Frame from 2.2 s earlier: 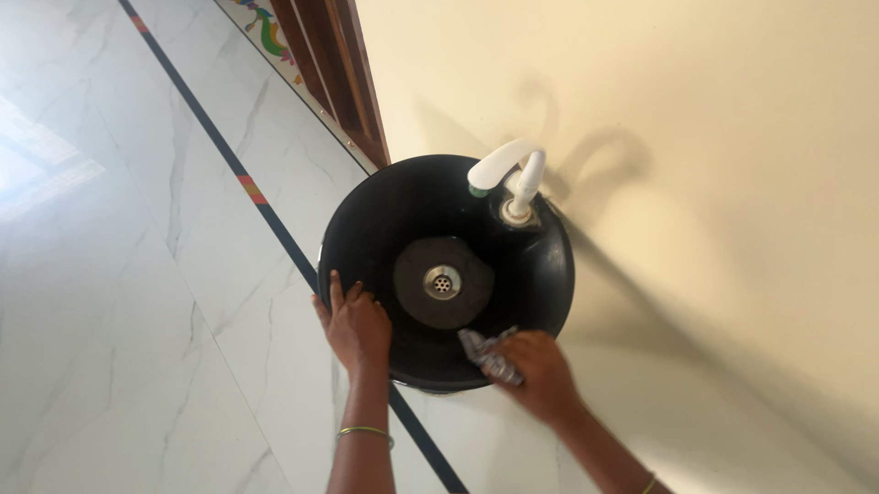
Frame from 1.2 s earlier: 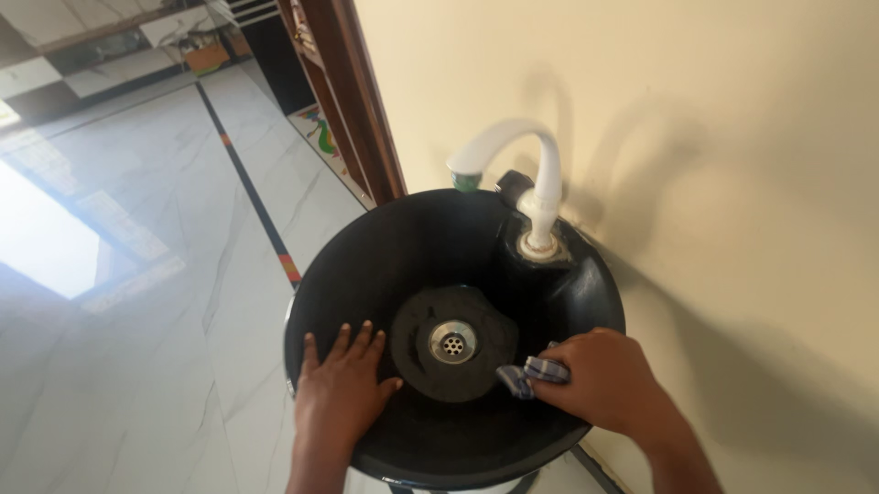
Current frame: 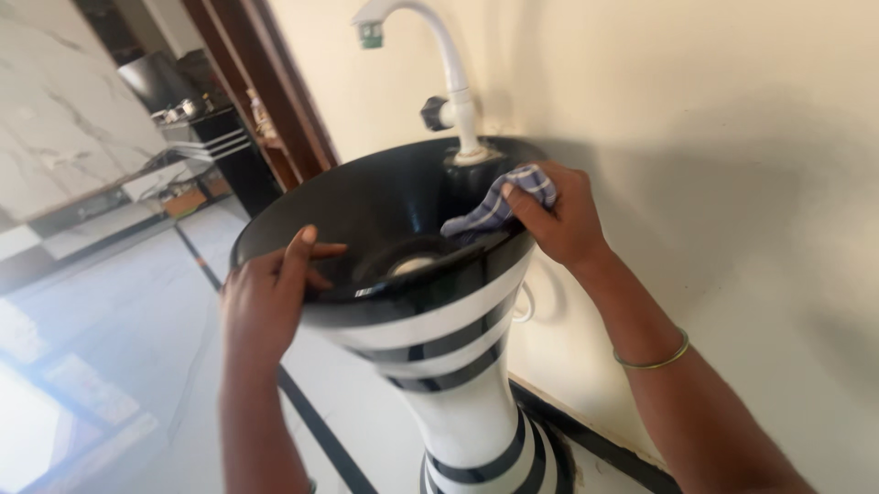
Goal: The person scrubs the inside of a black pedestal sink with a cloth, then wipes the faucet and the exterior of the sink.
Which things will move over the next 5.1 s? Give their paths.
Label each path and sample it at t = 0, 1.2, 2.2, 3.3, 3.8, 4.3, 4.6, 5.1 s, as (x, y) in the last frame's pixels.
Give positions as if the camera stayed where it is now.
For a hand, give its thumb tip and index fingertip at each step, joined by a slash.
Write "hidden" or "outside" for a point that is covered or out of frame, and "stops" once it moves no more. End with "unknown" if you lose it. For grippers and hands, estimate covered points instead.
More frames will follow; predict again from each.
blue checked cloth: (505, 199) (491, 175) (356, 239) (430, 246) (483, 205) (466, 338) (465, 251) (457, 306)
left hand: (305, 240)/(324, 258) (286, 266)/(329, 278) (293, 216)/(262, 194) (485, 277)/(492, 231) (503, 241)/(520, 192) (483, 358)/(493, 328) (502, 269)/(513, 236) (483, 320)/(493, 293)
right hand: (511, 191)/(512, 186) (521, 160)/(496, 164) (339, 307)/(315, 278) (568, 271)/(548, 256) (621, 253)/(599, 239) (597, 265)/(578, 255) (595, 267)/(576, 255) (585, 278)/(572, 269)

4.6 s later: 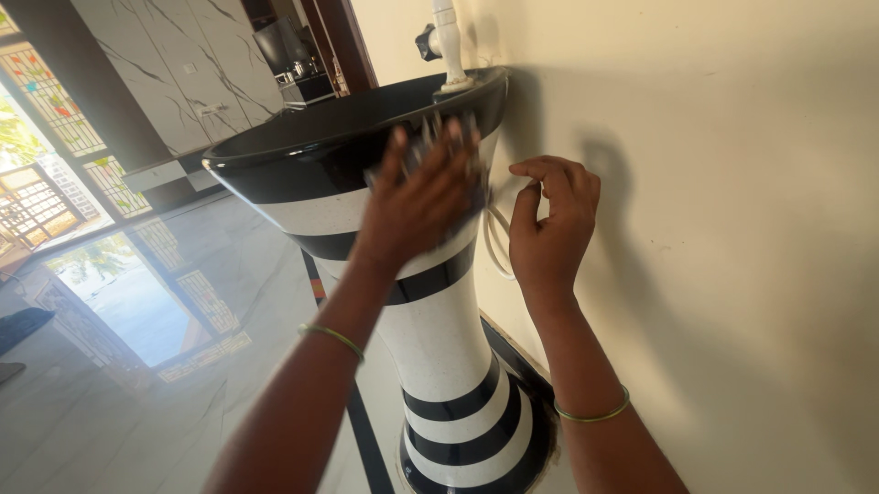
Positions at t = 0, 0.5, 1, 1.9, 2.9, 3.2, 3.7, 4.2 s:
blue checked cloth: (431, 172) (433, 235) (408, 157) (441, 202) (443, 110) (356, 124) (474, 69) (501, 68)
left hand: (470, 197)/(480, 162) (458, 254)/(471, 228) (441, 175)/(451, 151) (461, 228)/(480, 195) (364, 230)/(342, 170) (311, 223)/(276, 176) (397, 269)/(381, 215) (304, 117)/(320, 108)
right hand: (536, 188)/(513, 171) (530, 202)/(513, 189) (511, 219)/(500, 199) (508, 205)/(515, 166) (405, 126)/(452, 88) (328, 167)/(319, 120) (464, 95)/(474, 66) (513, 79)/(508, 71)

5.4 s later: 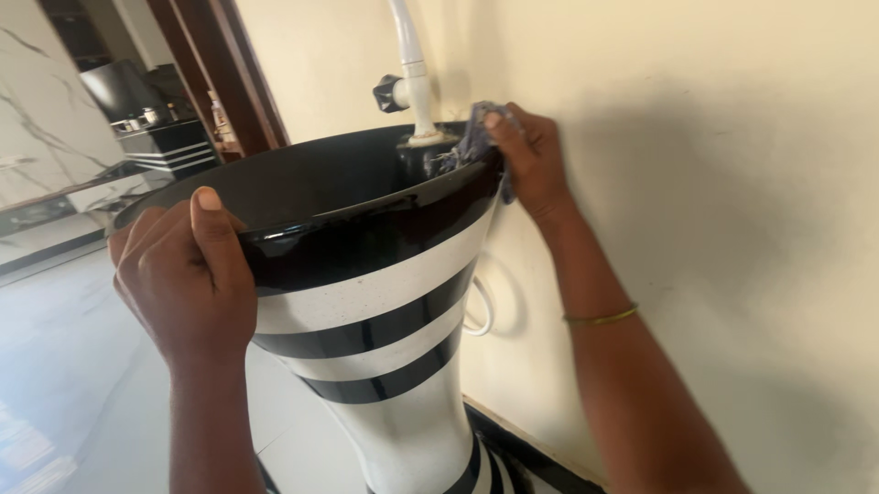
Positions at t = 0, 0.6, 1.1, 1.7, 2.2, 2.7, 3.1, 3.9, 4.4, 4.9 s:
blue checked cloth: (483, 137) (285, 233) (488, 139) (234, 224) (369, 382) (150, 227) (344, 391) (439, 306) (447, 146) (435, 169)
left hand: (201, 197)/(238, 260) (192, 208)/(237, 251) (188, 205)/(236, 256) (140, 295)/(168, 239) (169, 373)/(190, 294) (152, 379)/(208, 308) (123, 379)/(179, 318) (351, 346)/(268, 295) (343, 333)/(196, 299) (347, 302)/(283, 229)
right hand: (494, 116)/(486, 142) (248, 245)/(290, 229) (517, 108)/(505, 148) (148, 264)/(169, 219) (370, 407)/(328, 403) (146, 291)/(123, 257) (346, 418)/(310, 403) (404, 342)/(413, 297) (447, 132)/(456, 150) (424, 156)/(442, 186)

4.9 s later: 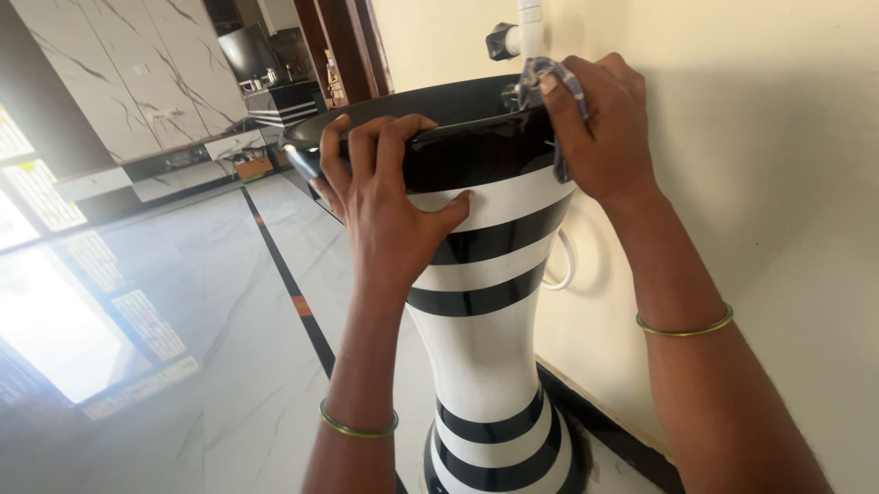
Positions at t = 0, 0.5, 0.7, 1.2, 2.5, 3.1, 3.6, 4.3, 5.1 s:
blue checked cloth: (552, 93) (556, 94) (556, 95) (555, 94) (564, 94) (514, 229) (571, 211) (630, 79) (566, 200)
left hand: (462, 203)/(427, 132) (463, 201)/(423, 131) (462, 200)/(421, 130) (455, 206)/(421, 134) (498, 176)/(421, 127) (450, 136)/(428, 141) (393, 136)/(405, 141) (394, 136)/(405, 140) (402, 167)/(410, 136)
right hand: (546, 79)/(554, 112) (550, 81)/(558, 110) (550, 83)/(557, 110) (550, 86)/(555, 107) (544, 99)/(548, 77) (494, 258)/(473, 231) (563, 209)/(589, 184) (617, 93)/(622, 63) (562, 182)/(589, 161)

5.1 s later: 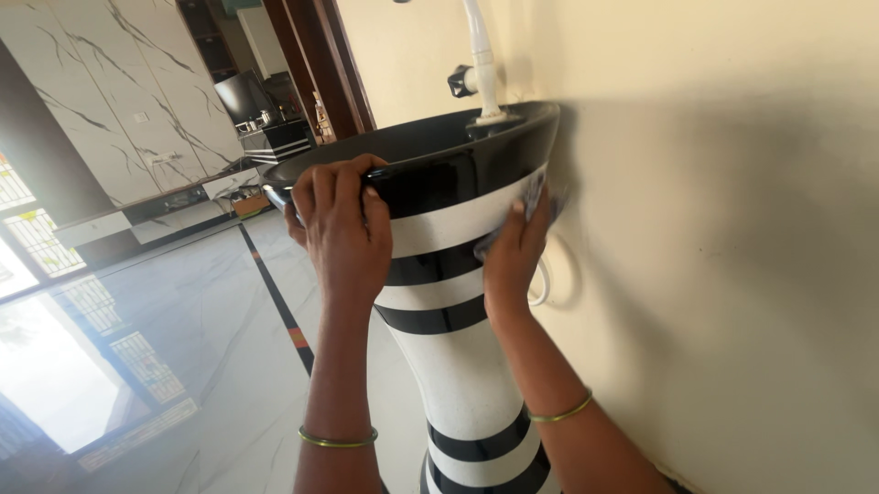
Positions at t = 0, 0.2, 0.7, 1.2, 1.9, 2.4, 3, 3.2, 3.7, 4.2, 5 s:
blue checked cloth: (526, 217) (521, 162) (468, 277) (322, 171) (307, 171) (512, 130) (503, 124) (416, 153) (391, 238) (412, 215) (339, 254)
left hand: (370, 195)/(376, 169) (378, 235)/(381, 169) (399, 271)/(399, 207) (344, 260)/(301, 221) (295, 261)/(277, 234) (344, 253)/(309, 214) (393, 264)/(353, 211) (382, 256)/(343, 207) (344, 255)/(294, 219) (260, 264)/(270, 250) (343, 258)/(312, 216)
right hand: (519, 201)/(545, 181) (471, 197)/(509, 152) (458, 303)/(436, 289) (320, 204)/(294, 167) (307, 194)/(292, 167) (508, 122)/(519, 131) (498, 113)/(512, 122) (378, 167)/(398, 143) (379, 286)/(356, 257) (404, 267)/(382, 246) (363, 245)/(367, 236)

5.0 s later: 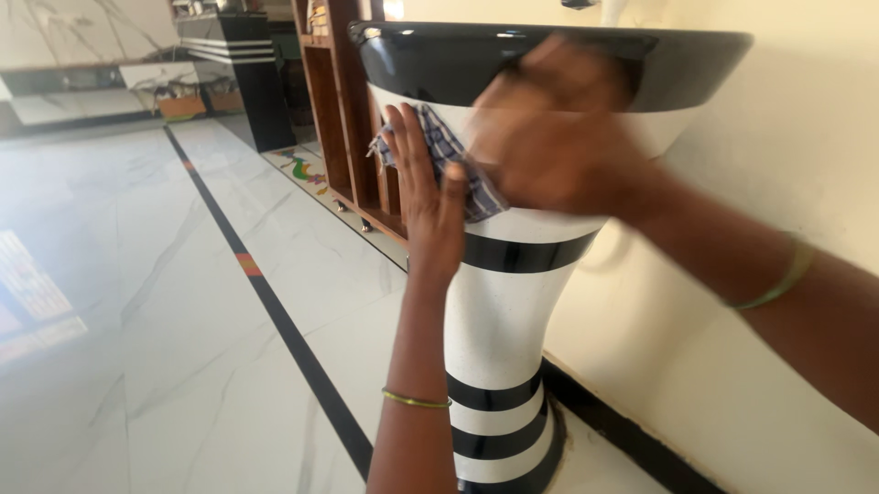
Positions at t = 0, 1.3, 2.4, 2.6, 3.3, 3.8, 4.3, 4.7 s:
blue checked cloth: (439, 162) (432, 63) (642, 34) (655, 53) (558, 214) (567, 97) (517, 282) (566, 104)
left hand: (456, 166)/(406, 110) (483, 84)/(435, 34) (668, 101)/(727, 39) (654, 119)/(697, 60) (579, 248)/(585, 219) (602, 169)/(649, 126) (525, 319)/(556, 300) (588, 178)/(635, 142)
right hand: (492, 153)/(494, 144) (623, 49)/(603, 37) (816, 140)/(823, 109) (836, 133)/(841, 106) (854, 124)/(851, 104) (688, 155)/(728, 77) (658, 176)/(704, 86) (681, 177)/(719, 89)

